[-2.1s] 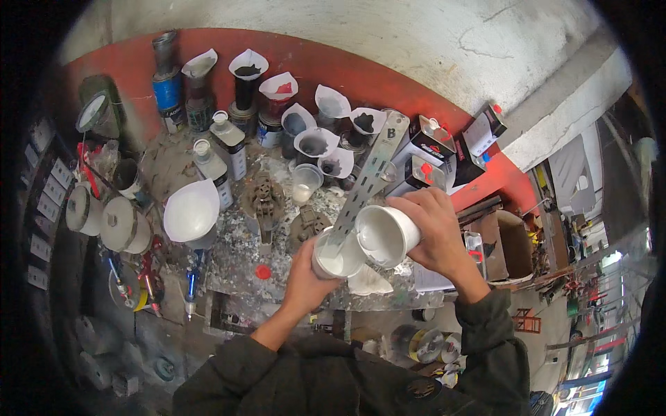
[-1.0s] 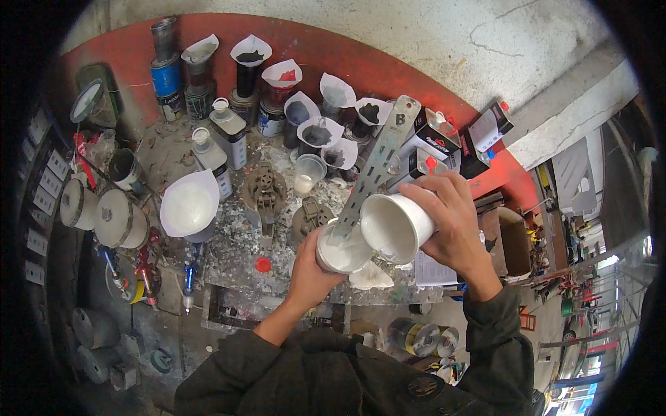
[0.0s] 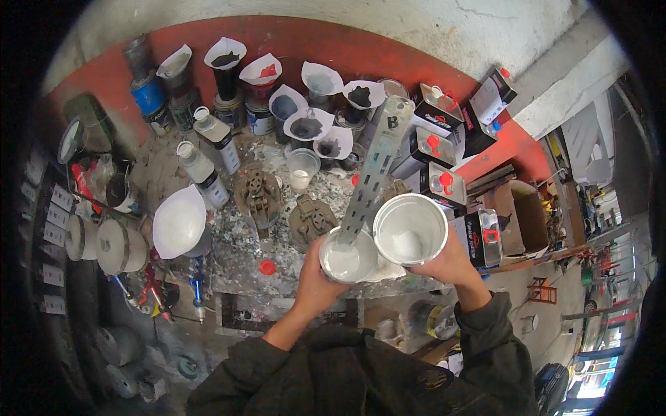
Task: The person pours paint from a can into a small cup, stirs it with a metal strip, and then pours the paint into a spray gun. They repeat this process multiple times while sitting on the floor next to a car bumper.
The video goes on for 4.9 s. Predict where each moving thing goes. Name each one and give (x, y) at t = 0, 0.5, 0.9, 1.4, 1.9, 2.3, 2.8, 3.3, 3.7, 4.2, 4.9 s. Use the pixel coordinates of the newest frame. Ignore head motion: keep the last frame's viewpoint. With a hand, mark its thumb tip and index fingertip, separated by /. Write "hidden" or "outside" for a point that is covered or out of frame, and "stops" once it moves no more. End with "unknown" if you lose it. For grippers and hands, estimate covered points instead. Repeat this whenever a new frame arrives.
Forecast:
plastic mixing cup of white paint: (348, 257) (346, 257) (364, 233) (373, 221) (369, 218) (366, 224) (332, 250) (321, 257) (309, 266) (248, 305) (301, 313)
perforated metal stirring strip: (374, 172) (381, 169) (396, 142) (406, 118) (401, 113) (399, 120) (357, 149) (336, 161) (300, 170) (168, 222) (326, 225)
tall white plastic cup: (410, 231) (400, 240) (419, 208) (444, 198) (454, 190) (419, 205) (393, 235) (385, 247) (390, 215) (345, 187) (362, 189)
left hand: (356, 280)/(334, 235) (356, 279)/(335, 234) (369, 260)/(345, 217) (378, 251)/(351, 203) (376, 247)/(346, 199) (371, 252)/(340, 203) (340, 274)/(310, 229) (338, 278)/(306, 237) (334, 283)/(300, 249) (284, 314)/(251, 277) (311, 329)/(293, 288)
right hand: (403, 268)/(406, 209) (409, 242)/(403, 198) (434, 208)/(401, 179) (458, 195)/(396, 189) (460, 196)/(401, 194) (447, 228)/(400, 161) (400, 272)/(382, 214) (390, 279)/(380, 214) (370, 250)/(380, 206) (329, 201)/(355, 179) (387, 276)/(388, 245)

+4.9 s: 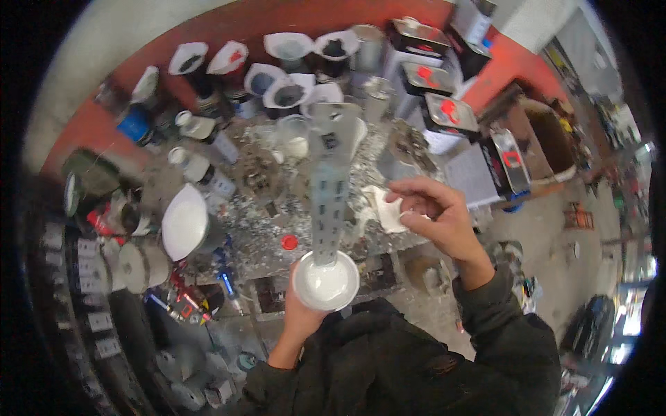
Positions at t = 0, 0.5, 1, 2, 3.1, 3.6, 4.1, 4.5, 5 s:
plastic mixing cup of white paint: (326, 281) (425, 297) (501, 343) outside outside hidden hidden hidden hidden
perforated metal stirring strip: (330, 184) (518, 297) (550, 376) outside hidden hidden hidden hidden hidden
left hand: (340, 295)/(313, 258) (423, 315)/(426, 276) (492, 357)/(507, 334) outside/(525, 413) outside unknown
right hand: (398, 221)/(392, 187) (497, 310)/(503, 305) (544, 375)/(549, 370) outside unknown

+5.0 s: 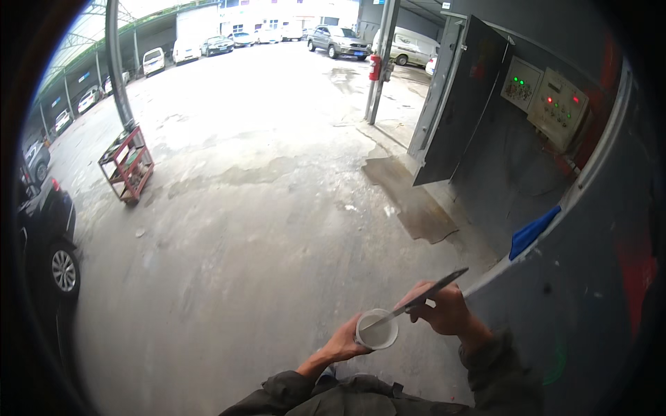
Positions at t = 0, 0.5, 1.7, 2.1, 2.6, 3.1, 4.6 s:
plastic mixing cup of white paint: (376, 330) (371, 183) (406, 106) (430, 110) (462, 114) (484, 98) (516, 104)
perforated metal stirring strip: (416, 300) (392, 143) (418, 88) (441, 96) (470, 104) (493, 92) (521, 98)
left hand: (378, 348)/(377, 314) (379, 191)/(371, 180) (407, 108)/(406, 106) (430, 110)/(432, 110) (464, 116)/(465, 117) (486, 100)/(486, 100) (519, 106)/(518, 106)
right hand: (405, 306)/(400, 302) (387, 147)/(386, 145) (414, 88)/(415, 87) (439, 95)/(439, 96) (469, 103)/(471, 104) (491, 91)/(492, 92) (520, 98)/(521, 99)

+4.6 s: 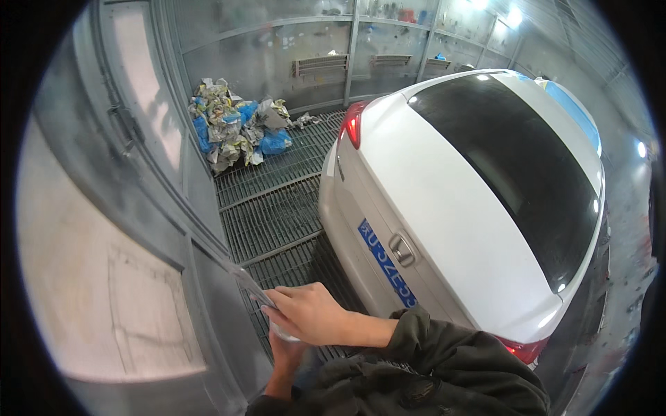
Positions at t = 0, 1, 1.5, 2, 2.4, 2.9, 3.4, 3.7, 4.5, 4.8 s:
plastic mixing cup of white paint: (285, 331) (251, 119) (300, 72) (347, 61) (378, 57) (411, 59) (440, 61) (454, 65) (486, 76) (495, 80)
perforated metal stirring strip: (256, 290) (257, 66) (314, 54) (355, 43) (384, 41) (420, 45) (448, 49) (460, 56) (493, 71) (502, 75)
left hand: (314, 328)/(283, 303) (260, 125)/(259, 116) (301, 75)/(305, 73) (347, 64)/(351, 63) (377, 57)/(381, 57) (409, 60)/(414, 59) (439, 60)/(442, 62) (452, 64)/(456, 65) (484, 75)/(489, 77) (494, 79)/(498, 82)
right hand: (267, 313)/(265, 295) (266, 74)/(270, 73) (308, 54)/(310, 54) (352, 43)/(354, 42) (383, 41)/(384, 40) (415, 46)/(417, 43) (443, 50)/(444, 48) (457, 57)/(457, 56) (490, 69)/(491, 70) (499, 74)/(500, 75)

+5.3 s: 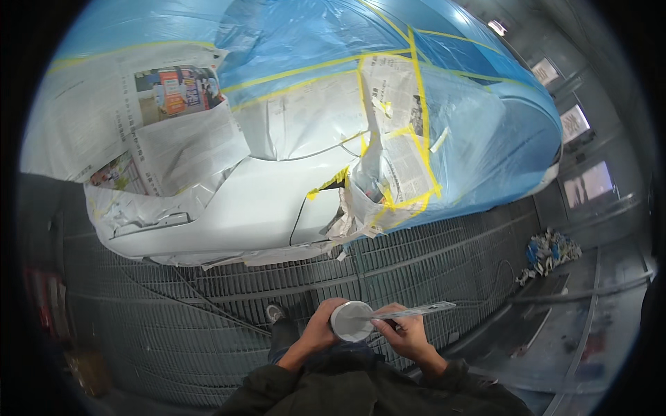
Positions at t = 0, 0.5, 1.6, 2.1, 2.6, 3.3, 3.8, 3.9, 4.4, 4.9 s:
plastic mixing cup of white paint: (353, 321) (346, 339) (315, 264) (309, 239) (306, 234) (303, 236) stops
perforated metal stirring strip: (408, 311) (391, 353) (335, 247) (327, 217) (327, 206) (314, 209) stops
left hand: (353, 332)/(348, 304) (346, 353)/(344, 323) (320, 279)/(313, 257) (319, 253)/(306, 233) (317, 247)/(303, 227) stops
right hand: (374, 322)/(373, 316) (365, 353)/(365, 346) (325, 263)/(329, 258) (321, 227)/(329, 228) (326, 207)/(328, 208) (313, 219)/(315, 215) (313, 215)/(317, 215) (311, 218)/(315, 217) (323, 193)/(324, 196) (325, 191)/(324, 195)

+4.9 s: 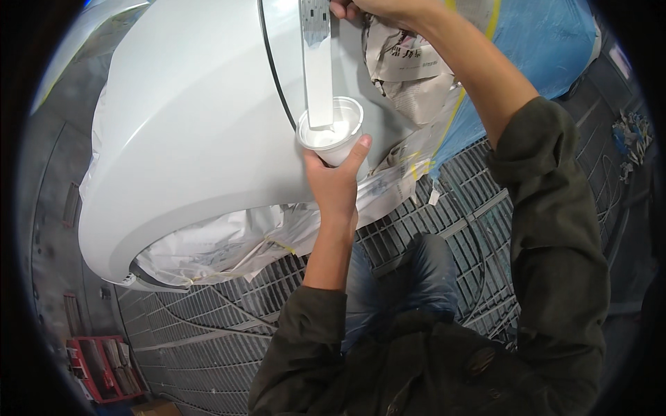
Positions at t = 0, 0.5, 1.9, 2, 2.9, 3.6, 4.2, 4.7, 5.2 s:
plastic mixing cup of white paint: (331, 131) (383, 180) (421, 238) (423, 242) (382, 265) (423, 276) (426, 271) (425, 270) (402, 275)
perforated metal stirring strip: (316, 44) (364, 77) (415, 194) (418, 197) (341, 184) (404, 203) (415, 196) (413, 195) (358, 197)
paint can with mixing lid: hidden hidden (504, 351) (503, 353) (513, 303) (487, 332) (492, 332) (491, 329) (487, 292)
left hand: (367, 137)/(324, 121) (410, 207)/(372, 164) (418, 253)/(428, 220) (420, 254)/(430, 220) (382, 298)/(380, 257) (431, 304)/(420, 257) (435, 298)/(420, 252) (433, 296)/(417, 253) (421, 300)/(400, 256)
right hand: outside/(324, 3) (376, 110)/(385, 117) (520, 335)/(505, 337) (520, 339)/(505, 338) (543, 308)/(527, 307) (480, 301)/(493, 303) (489, 309)/(494, 313) (482, 321)/(488, 313) (517, 274)/(504, 288)

